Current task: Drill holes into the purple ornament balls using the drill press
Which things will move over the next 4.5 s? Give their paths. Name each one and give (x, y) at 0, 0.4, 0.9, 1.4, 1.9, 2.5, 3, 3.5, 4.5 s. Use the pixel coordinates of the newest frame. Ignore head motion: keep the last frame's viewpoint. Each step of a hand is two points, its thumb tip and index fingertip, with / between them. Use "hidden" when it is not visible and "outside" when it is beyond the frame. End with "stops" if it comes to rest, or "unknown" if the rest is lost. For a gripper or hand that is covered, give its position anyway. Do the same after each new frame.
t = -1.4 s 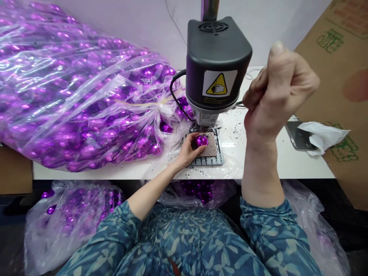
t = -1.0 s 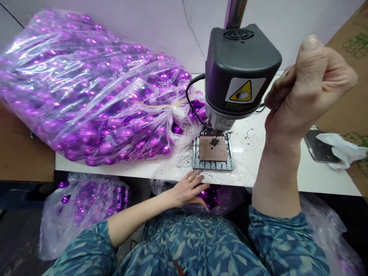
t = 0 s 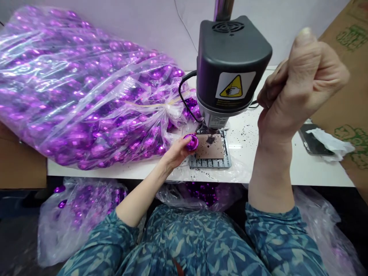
drill press feed lever: (255, 103) (257, 104) (260, 106) (259, 106) (255, 108) (249, 117) (253, 108) stops
purple ornament ball: (192, 143) (204, 143) (208, 142) (211, 144) (213, 143) (212, 142) (211, 144) hidden hidden
left hand: (192, 135)/(196, 136) (205, 150)/(201, 134) (208, 150)/(208, 137) (212, 151)/(208, 138) (213, 150)/(208, 138) (213, 150)/(208, 138) (212, 149)/(206, 138) (192, 165)/(194, 160) (198, 137)/(200, 131)
right hand: (312, 28)/(275, 84) (317, 33)/(277, 87) (328, 35)/(276, 89) unknown

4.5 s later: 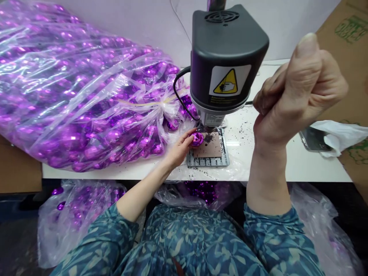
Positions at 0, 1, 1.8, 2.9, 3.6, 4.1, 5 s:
drill press feed lever: (249, 103) (250, 105) (244, 115) (252, 96) (250, 100) stops
purple ornament ball: (197, 140) (207, 142) (208, 143) hidden hidden hidden hidden
purple ornament ball: (173, 124) (173, 124) (173, 124) (173, 124) (190, 135) (204, 138) (207, 140)
left hand: (195, 136)/(197, 129) (211, 149)/(204, 135) (212, 150)/(205, 136) (177, 140)/(180, 138) (188, 135)/(185, 129) (205, 144)/(199, 132) (207, 148)/(204, 135)
right hand: (314, 40)/(271, 94) (306, 50)/(272, 99) (268, 130)/(262, 146) (310, 15)/(265, 74) (311, 17)/(273, 77) (320, 21)/(274, 82) (327, 22)/(276, 80)

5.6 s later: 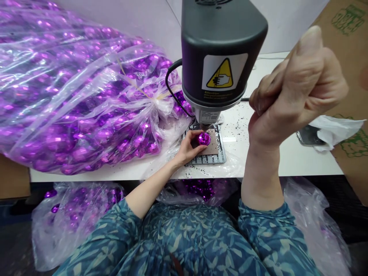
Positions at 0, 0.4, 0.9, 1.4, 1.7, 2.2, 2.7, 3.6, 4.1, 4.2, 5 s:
drill press feed lever: (245, 100) (241, 107) (241, 111) (244, 101) (248, 91) (247, 89) (248, 89) (247, 96) stops
purple ornament ball: (204, 139) (204, 139) (204, 139) (204, 138) (201, 170) hidden hidden hidden hidden hidden hidden
purple ornament ball: hidden hidden hidden hidden hidden hidden (180, 110) (188, 135) (194, 137) (195, 137) (201, 137)
left hand: (207, 146)/(201, 133) (208, 147)/(201, 134) (208, 147)/(201, 134) (209, 145)/(202, 133) (208, 176)/(206, 165) (178, 133)/(183, 129) (182, 118)/(182, 109) (185, 129)/(190, 133) (193, 133)/(193, 130) (195, 134)/(194, 130) (205, 144)/(201, 131)
right hand: (316, 40)/(267, 92) (294, 100)/(263, 130) (271, 124)/(261, 139) (298, 67)/(263, 114) outside/(268, 69) outside/(262, 73) outside/(264, 76) (319, 9)/(268, 80) (319, 13)/(270, 82) (317, 14)/(270, 80) (318, 22)/(268, 84)

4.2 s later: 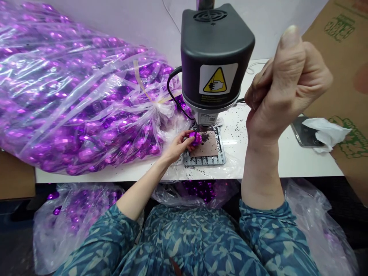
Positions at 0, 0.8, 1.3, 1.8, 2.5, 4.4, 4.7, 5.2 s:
drill press feed lever: (241, 100) (240, 101) (239, 100) (237, 108) (237, 114) (241, 96) (240, 97) (239, 100)
purple ornament ball: (195, 139) (201, 139) (204, 141) (204, 142) (204, 141) hidden hidden hidden
purple ornament ball: hidden hidden hidden hidden hidden (184, 106) (175, 119) (188, 134)
left hand: (196, 136)/(195, 132) (205, 145)/(201, 133) (207, 148)/(204, 135) (207, 148)/(203, 135) (208, 148)/(204, 135) (194, 116)/(193, 113) (178, 126)/(179, 116) (189, 135)/(187, 124)
right hand: (292, 32)/(261, 85) (293, 39)/(259, 89) (304, 23)/(261, 84) (281, 90)/(259, 129) (255, 131)/(251, 144) (295, 32)/(264, 90) (296, 37)/(259, 93) (295, 40)/(255, 96)

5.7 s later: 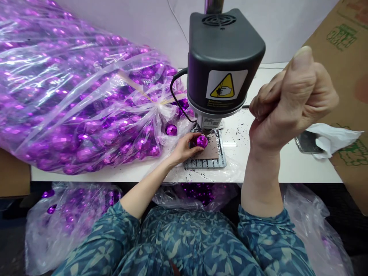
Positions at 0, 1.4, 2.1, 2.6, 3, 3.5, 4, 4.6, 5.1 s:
drill press feed lever: (246, 107) (240, 120) (246, 103) (247, 103) (247, 104) (247, 106) (246, 107) (246, 107) (243, 111)
purple ornament ball: (202, 142) (205, 144) (203, 192) hidden hidden hidden hidden hidden hidden
purple ornament ball: (171, 130) (171, 130) (171, 130) (172, 127) (182, 137) (192, 144) (199, 143) (204, 143) (205, 143)
left hand: (204, 148)/(202, 135) (208, 152)/(203, 138) (199, 203)/(208, 196) (172, 133)/(174, 123) (187, 144)/(179, 129) (197, 149)/(191, 136) (200, 150)/(199, 133) (209, 150)/(206, 138) (209, 151)/(203, 138)
right hand: (312, 51)/(269, 103) (256, 138)/(254, 149) (300, 25)/(268, 82) (303, 29)/(263, 87) (304, 35)/(265, 91) (306, 36)/(264, 91) (334, 41)/(266, 94) (295, 59)/(256, 88) (298, 82)/(263, 126)

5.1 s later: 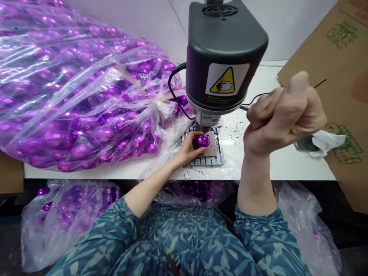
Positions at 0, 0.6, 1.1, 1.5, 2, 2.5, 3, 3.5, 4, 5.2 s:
drill press feed lever: (244, 108) (242, 115) (246, 107) (249, 98) (248, 96) (248, 97) (246, 101) (247, 104) (247, 103) (241, 115)
purple ornament ball: (204, 141) (204, 141) (203, 142) (202, 190) hidden hidden hidden hidden hidden hidden
purple ornament ball: hidden hidden hidden hidden hidden (181, 108) (187, 137) (197, 138) (203, 142) (204, 141)
left hand: (207, 148)/(201, 135) (208, 148)/(202, 135) (207, 148)/(200, 135) (203, 195)/(210, 190) (176, 121)/(183, 120) (184, 116)/(186, 107) (188, 140)/(186, 130) (198, 140)/(199, 131) (206, 148)/(206, 134) (207, 147)/(205, 134)
right hand: (303, 78)/(263, 123) (273, 127)/(262, 140) (306, 61)/(264, 110) (314, 4)/(267, 78) (315, 17)/(266, 86) (316, 26)/(267, 92) (316, 31)/(263, 95) (318, 33)/(267, 95) (321, 36)/(269, 96) (270, 128)/(255, 143)

